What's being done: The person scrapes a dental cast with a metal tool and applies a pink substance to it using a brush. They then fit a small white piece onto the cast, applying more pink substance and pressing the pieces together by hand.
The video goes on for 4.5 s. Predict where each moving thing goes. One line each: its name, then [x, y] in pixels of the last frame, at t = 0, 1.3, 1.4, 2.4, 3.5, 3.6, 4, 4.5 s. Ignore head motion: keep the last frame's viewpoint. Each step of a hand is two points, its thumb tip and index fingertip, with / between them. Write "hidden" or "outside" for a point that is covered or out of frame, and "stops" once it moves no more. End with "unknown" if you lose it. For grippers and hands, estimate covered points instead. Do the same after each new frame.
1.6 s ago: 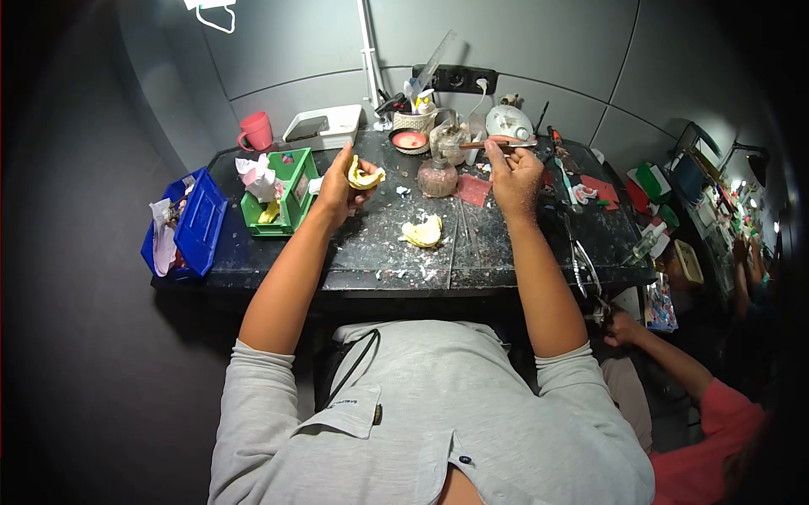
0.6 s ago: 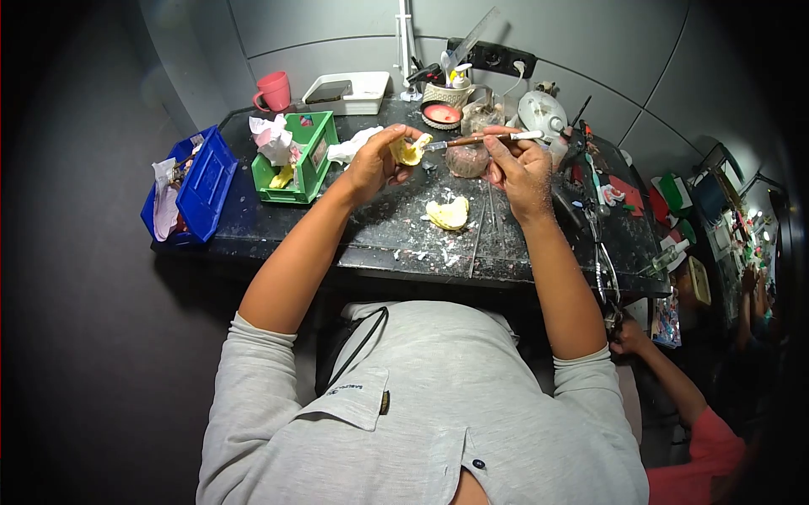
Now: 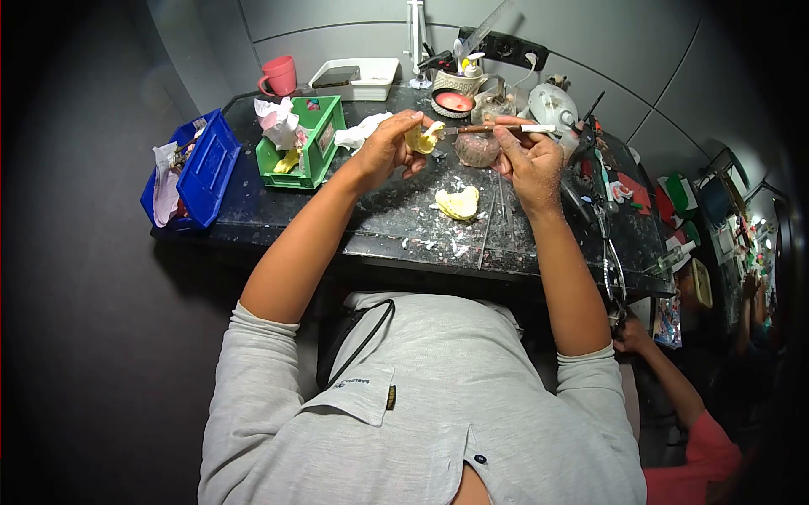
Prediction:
wooden-handled metal wax knife: [493, 128] [486, 134] [504, 130] [541, 124] [483, 140] stops
right hand: [498, 130]/[494, 122] [488, 138]/[486, 131] [499, 135]/[498, 130] [541, 122]/[543, 122] [484, 142]/[483, 134] stops

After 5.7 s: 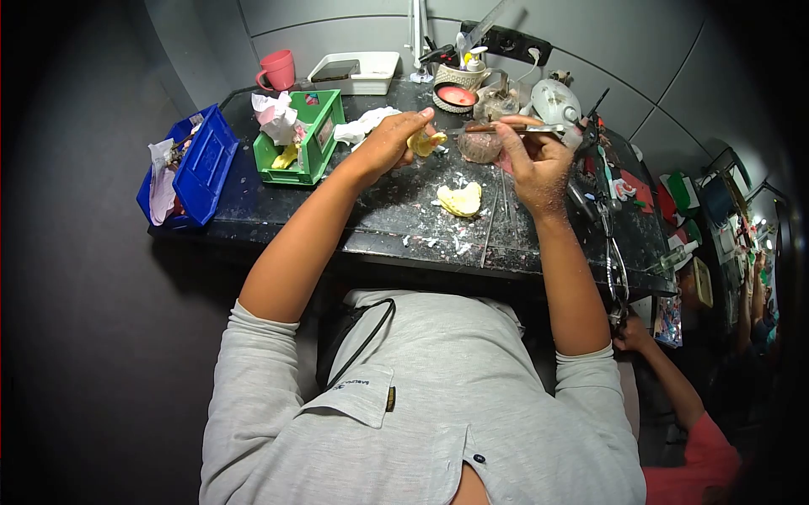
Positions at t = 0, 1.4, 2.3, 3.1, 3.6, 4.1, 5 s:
wooden-handled metal wax knife: [501, 129] [492, 132] [489, 135] [493, 134] [534, 121] [545, 121] [544, 120]
right hand: [502, 127]/[502, 121] [490, 135]/[492, 128] [488, 136]/[490, 133] [490, 135]/[492, 131] [537, 117]/[537, 114] [547, 118]/[547, 116] [544, 120]/[546, 116]

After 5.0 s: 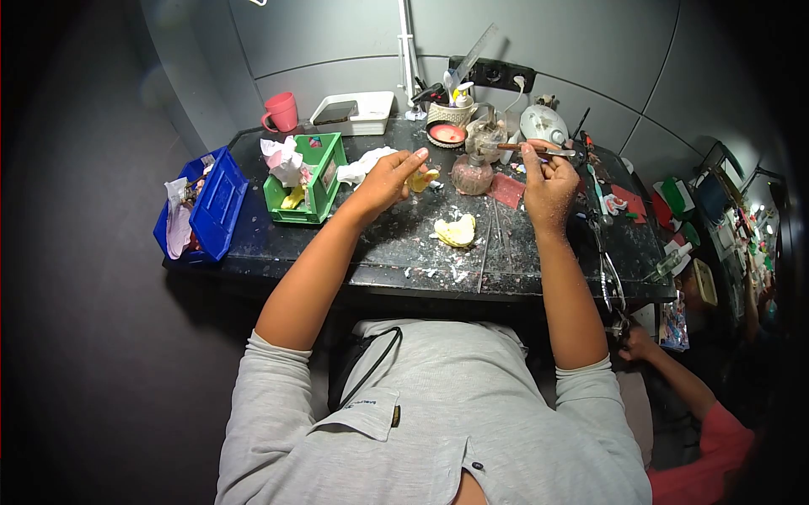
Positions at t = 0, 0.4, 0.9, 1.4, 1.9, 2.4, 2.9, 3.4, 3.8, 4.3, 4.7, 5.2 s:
yellow dental cast: [422, 178] [423, 179] [424, 180] [448, 231] [444, 235] [442, 236] [441, 238] [415, 173] [395, 166] [392, 155] [407, 164] [404, 161]
left hand: [423, 150]/[425, 173] [424, 150]/[426, 174] [423, 150]/[428, 173] [481, 211]/[458, 237] [483, 231]/[466, 247] [478, 230]/[464, 249] [480, 233]/[463, 252] [417, 137]/[421, 169] [380, 135]/[396, 161] [408, 166]/[384, 139] [410, 160]/[409, 154] [405, 158]/[408, 149]

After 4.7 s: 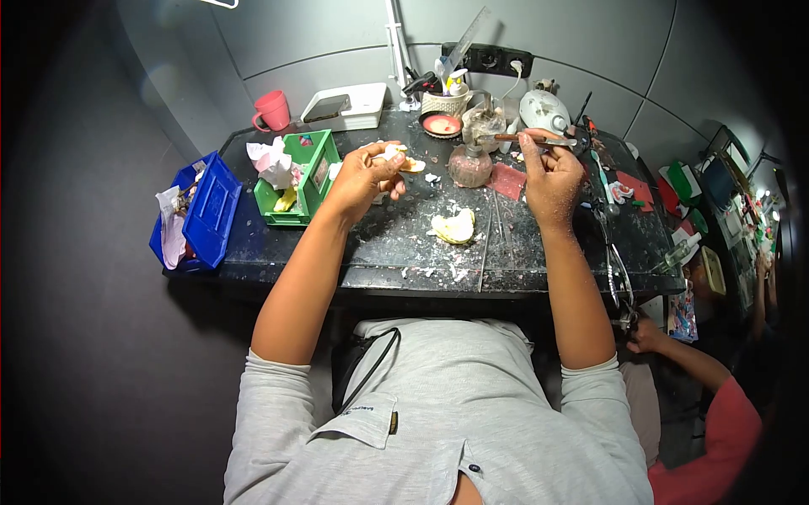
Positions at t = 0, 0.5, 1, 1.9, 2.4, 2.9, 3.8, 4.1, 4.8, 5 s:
yellow dental cast: [399, 159] [396, 156] [397, 157] [409, 174] [414, 179] stops
wooden-handled metal wax knife: [526, 138] [522, 135] [490, 135] [512, 138] [477, 156] [476, 157] [497, 128] [529, 137] [475, 159] [475, 158]
left hand: [402, 155]/[402, 148] [396, 153]/[400, 143] [410, 166]/[404, 144] [428, 197]/[420, 164] [430, 204]/[428, 169] stops
right hand: [524, 138]/[526, 137] [522, 134]/[522, 128] [488, 138]/[492, 129] [524, 136]/[522, 135] [480, 159]/[476, 150] [480, 159]/[476, 150] [497, 128]/[499, 122] [535, 136]/[536, 135] [485, 156]/[481, 149] [482, 158]/[478, 149]

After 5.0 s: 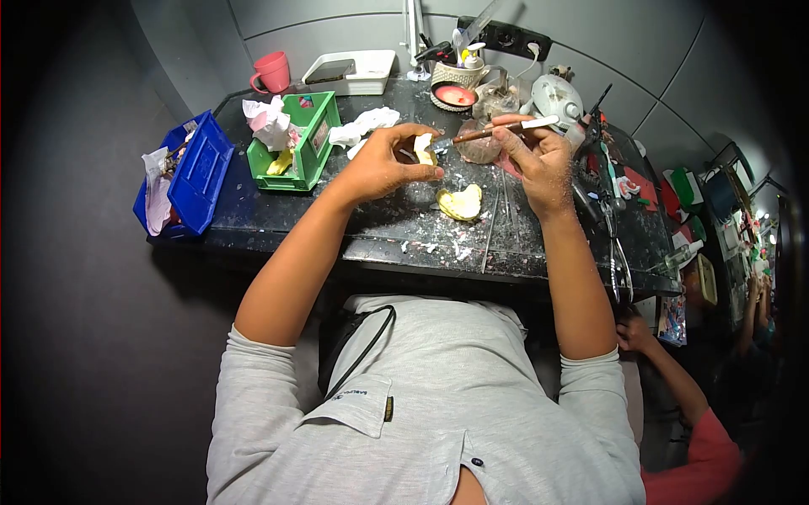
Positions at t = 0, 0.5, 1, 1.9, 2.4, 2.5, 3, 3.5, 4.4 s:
wooden-handled metal wax knife: [492, 133] [492, 135] [493, 133] [528, 108] [542, 122] [530, 118] [488, 132] [490, 133] [519, 106]
right hand: [500, 133]/[496, 124] [500, 134]/[496, 125] [500, 133]/[496, 124] [534, 110]/[534, 106] [552, 120]/[551, 122] [544, 118]/[542, 117] [498, 131]/[495, 121] [498, 134]/[494, 125] [526, 110]/[528, 102]

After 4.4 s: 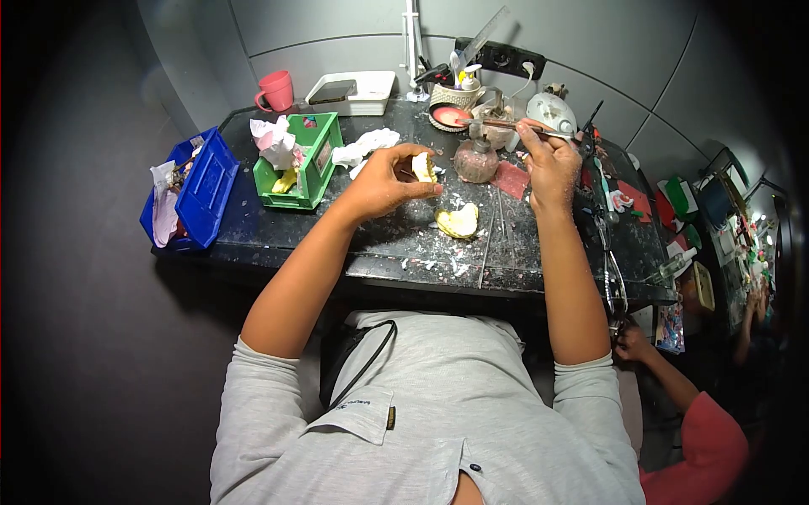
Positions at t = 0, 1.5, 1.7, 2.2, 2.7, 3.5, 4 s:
wooden-handled metal wax knife: [513, 126] [520, 142] [491, 151] [489, 152] [524, 141] [538, 141] [536, 141]
right hand: [519, 130]/[521, 123] [528, 141]/[525, 138] [502, 149]/[497, 143] [495, 153]/[492, 146] [538, 136]/[533, 140] [549, 135]/[542, 145] [550, 134]/[543, 145]

